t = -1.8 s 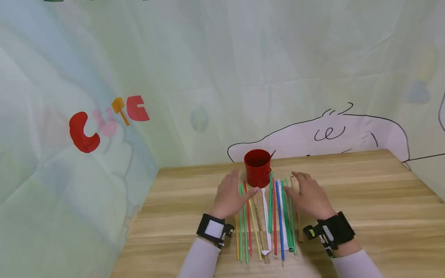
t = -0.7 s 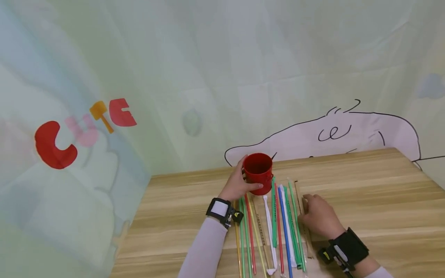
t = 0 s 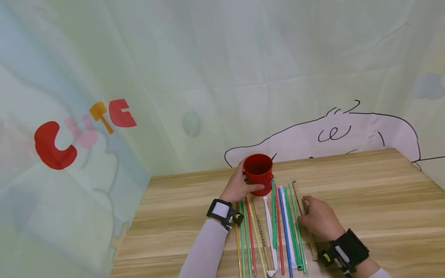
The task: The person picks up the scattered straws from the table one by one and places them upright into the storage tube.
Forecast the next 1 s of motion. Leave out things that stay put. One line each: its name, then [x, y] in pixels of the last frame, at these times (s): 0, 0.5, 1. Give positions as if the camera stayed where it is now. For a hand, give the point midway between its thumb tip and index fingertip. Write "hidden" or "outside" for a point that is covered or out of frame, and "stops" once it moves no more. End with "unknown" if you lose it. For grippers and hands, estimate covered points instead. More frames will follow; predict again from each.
brown paper-wrapped straw: [304, 219] [309, 210] [309, 173]
right hand: [293, 206] [295, 195] [297, 166]

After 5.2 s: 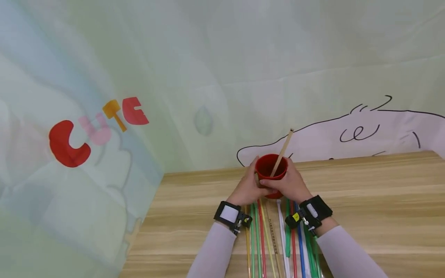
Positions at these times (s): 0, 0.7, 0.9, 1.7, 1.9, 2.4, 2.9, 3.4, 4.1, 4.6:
yellow-orange straw: [248, 242] [248, 242] [248, 234] [239, 226] [233, 217] [228, 178] [234, 146] [250, 147] [258, 153] [256, 153]
left hand: [258, 170] [235, 198] [236, 206] [228, 201] [220, 188] [211, 158] [216, 134] [235, 137] [250, 148] [253, 155]

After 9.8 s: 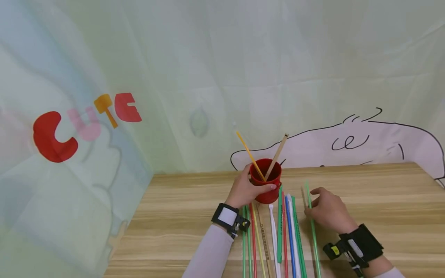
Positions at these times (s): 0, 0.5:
thin green straw: [314, 232] [321, 216]
right hand: [300, 201] [309, 187]

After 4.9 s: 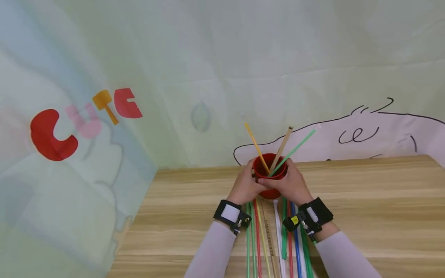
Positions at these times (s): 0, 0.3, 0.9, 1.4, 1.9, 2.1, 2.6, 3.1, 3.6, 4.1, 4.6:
thin green straw: [248, 240] [248, 240] [248, 240] [248, 240] [247, 237] [244, 236] [240, 226] [233, 202] [230, 162] [238, 142] [251, 151]
left hand: [259, 169] [259, 169] [249, 169] [237, 192] [239, 207] [238, 206] [231, 193] [218, 169] [207, 140] [216, 128] [234, 141]

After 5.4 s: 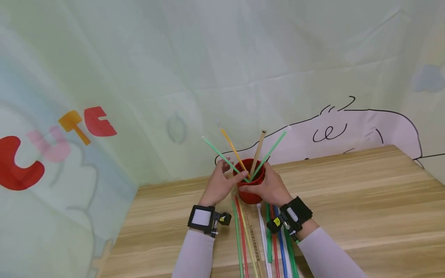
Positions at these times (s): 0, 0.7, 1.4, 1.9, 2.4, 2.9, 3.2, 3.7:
left hand: [230, 164] [243, 173] stops
right hand: [239, 174] [242, 175] [242, 177] [243, 178] [259, 181] [274, 199] [271, 204] [272, 204]

